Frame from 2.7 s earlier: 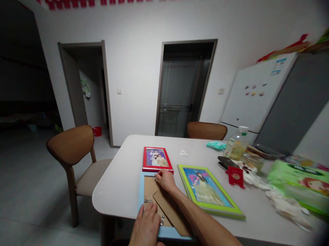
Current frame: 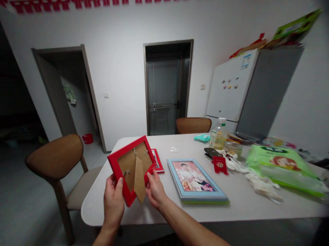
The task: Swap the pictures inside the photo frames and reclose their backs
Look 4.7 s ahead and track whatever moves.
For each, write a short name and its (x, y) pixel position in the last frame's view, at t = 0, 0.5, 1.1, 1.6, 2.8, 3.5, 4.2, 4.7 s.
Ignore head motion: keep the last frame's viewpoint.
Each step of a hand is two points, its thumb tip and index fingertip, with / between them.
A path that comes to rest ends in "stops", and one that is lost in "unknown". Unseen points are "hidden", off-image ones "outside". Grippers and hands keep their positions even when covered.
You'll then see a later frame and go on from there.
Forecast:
red photo frame: (133, 169) (150, 203) (153, 205) (154, 201) (151, 201) (152, 201) (152, 200) (156, 200)
brown backing board with stand: (134, 168) (144, 198) (147, 200) (148, 198) (143, 198) (142, 198) (145, 197) (132, 192)
left hand: (122, 176)/(119, 171) (134, 229)/(125, 203) (138, 240)/(134, 212) (141, 241)/(139, 215) (140, 239)/(142, 227) (140, 240)/(142, 228) (138, 238)/(142, 207) (127, 198)/(125, 188)
right hand: (149, 171)/(150, 166) (162, 186)/(162, 175) (161, 189)/(158, 184) (165, 197)/(160, 188) (145, 208)/(141, 207) (148, 181)/(148, 181) (155, 203)/(153, 195) (145, 194)/(144, 184)

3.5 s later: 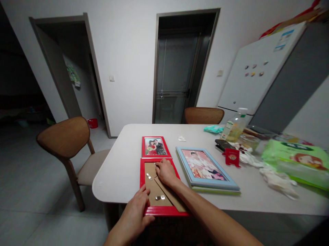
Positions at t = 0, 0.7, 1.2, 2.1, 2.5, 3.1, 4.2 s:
brown backing board with stand: (160, 183) (163, 183) (151, 177) (123, 183) (112, 184) stops
purple wedding photo: hidden hidden hidden (161, 180) (159, 173) (136, 182) (137, 181)
left hand: (150, 219)/(152, 208) (149, 216)/(152, 190) (138, 181)/(135, 171) (116, 186)/(113, 174) (169, 197)/(171, 177) (123, 192)/(120, 179) (141, 207)/(141, 186)
right hand: (157, 166)/(156, 166) (165, 187)/(162, 180) (156, 178)/(154, 169) (175, 174)/(175, 159) (170, 167)/(173, 155) (174, 177)/(172, 174) (150, 178)/(151, 163)

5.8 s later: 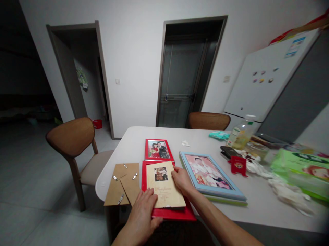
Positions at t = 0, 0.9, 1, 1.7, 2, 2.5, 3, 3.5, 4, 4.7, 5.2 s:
brown backing board with stand: (124, 183) (123, 185) (126, 185) (151, 182) (163, 186) (162, 185) (162, 185) (161, 185) (161, 184) (162, 188) (162, 188)
left hand: (158, 220)/(158, 197) (131, 215)/(135, 191) (121, 213)/(124, 189) (145, 204)/(147, 188) (159, 211)/(161, 196) (161, 219)/(159, 201) (162, 216)/(158, 197) (161, 219)/(158, 199) (159, 218)/(158, 197) (158, 222)/(156, 197) (161, 227)/(159, 199)
right hand: (173, 173)/(167, 167) (168, 176)/(169, 172) (158, 178)/(159, 172) (163, 200)/(156, 187) (178, 206)/(170, 192) (173, 196)/(168, 189) (174, 183)/(173, 186) (169, 207)/(162, 209) (159, 186)/(152, 183) (157, 170)/(155, 171) (157, 164)/(159, 167)

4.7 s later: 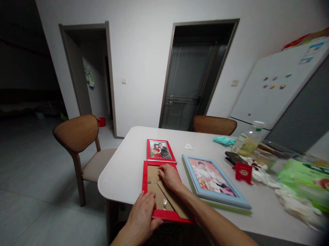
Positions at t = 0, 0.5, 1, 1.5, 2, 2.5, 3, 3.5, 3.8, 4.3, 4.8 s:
red photo frame: (164, 190) (164, 190) (167, 175) (209, 167) (214, 175) stops
red photo frame: (160, 151) (160, 151) (160, 151) (160, 151) (160, 151) (161, 152) (162, 182) (151, 168) (154, 175) (158, 183) (159, 184)
brown backing board with stand: (163, 189) (163, 189) (167, 172) hidden hidden hidden hidden (153, 169) (154, 174) (158, 181) (158, 181)
brown backing board with stand: hidden hidden hidden hidden hidden hidden hidden (153, 169) (154, 174) (158, 181) (158, 181)
purple wedding photo: hidden hidden hidden (209, 166) (214, 174) stops
photo of couple in red dress and dark suit: (160, 150) (160, 150) (160, 150) (160, 150) (160, 150) (161, 151) (163, 179) hidden hidden hidden hidden
left hand: (158, 222)/(157, 197) (161, 227)/(160, 199) (170, 201)/(170, 186) (200, 179)/(187, 162) (199, 186)/(192, 174) (165, 169)/(163, 161) (170, 215)/(175, 202) (144, 167)/(141, 155) (142, 190)/(135, 176) (145, 206)/(141, 189) (152, 213)/(152, 202)
right hand: (159, 171)/(157, 171) (159, 165)/(161, 168) (181, 177)/(176, 174) (220, 168)/(217, 161) (226, 173)/(221, 168) (187, 178)/(181, 168) (178, 188)/(173, 178) (164, 178)/(162, 169) (159, 187)/(159, 177) (163, 196)/(160, 186) (161, 200)/(155, 203)

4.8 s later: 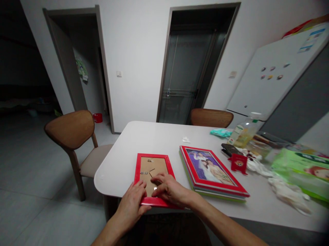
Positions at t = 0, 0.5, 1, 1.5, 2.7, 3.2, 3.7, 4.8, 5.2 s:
brown backing board with stand: (155, 176) (155, 176) (153, 177) (155, 177) (158, 171) (128, 175) (124, 176) (118, 175) (118, 175)
brown backing board with stand: (155, 176) (155, 176) (153, 177) (155, 177) (158, 171) (128, 175) (124, 176) (118, 175) (118, 175)
photo of couple in red dress and dark suit: hidden hidden hidden hidden hidden (156, 176) (160, 175) (132, 171) (137, 176)
left hand: (149, 207)/(149, 196) (148, 207)/(149, 190) (148, 209)/(149, 200) (148, 209)/(148, 198) (149, 187)/(147, 173) (118, 179)/(118, 171) (111, 179)/(111, 172) (122, 176)/(120, 167) (125, 185)/(124, 177)
right hand: (158, 193)/(152, 197) (144, 174)/(143, 174) (147, 164)/(146, 165) (155, 162)/(153, 162) (164, 178)/(161, 171) (171, 175)/(170, 166) (175, 172)/(176, 158) (175, 174)/(172, 166) (172, 176)/(170, 169)

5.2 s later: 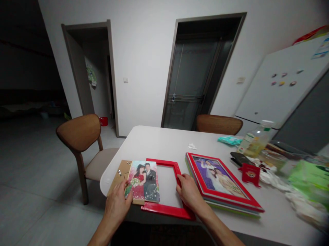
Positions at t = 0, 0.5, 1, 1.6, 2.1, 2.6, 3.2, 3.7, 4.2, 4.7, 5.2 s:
brown backing board with stand: (122, 178) (122, 178) (122, 178) (122, 178) (122, 178) (122, 178) (126, 180) (128, 171) (164, 183) (168, 182) (163, 182)
brown backing board with stand: (122, 178) (122, 178) (122, 178) (122, 178) (122, 178) (122, 178) (126, 180) (128, 171) (164, 183) (168, 182) (163, 182)
photo of couple in red dress and dark suit: (143, 181) (144, 177) (155, 172) (168, 183) (166, 181) (165, 183) (165, 183) (165, 183) hidden hidden hidden
left hand: (131, 190)/(130, 182) (145, 197)/(147, 176) (147, 172)/(148, 168) (157, 202)/(156, 185) (157, 203)/(158, 190) (159, 203)/(159, 195) (146, 213)/(146, 187) (123, 191)/(123, 178) (160, 205)/(162, 191) (158, 203)/(161, 193) (159, 214)/(158, 200)
right hand: (179, 184)/(176, 176) (154, 175)/(156, 162) (167, 173)/(165, 166) (178, 176)/(171, 170) (175, 174)/(174, 167) (173, 178)/(172, 174) (156, 180)/(154, 173) (135, 188)/(133, 174) (179, 199)/(172, 187) (179, 198)/(174, 187) (173, 188)/(169, 183)

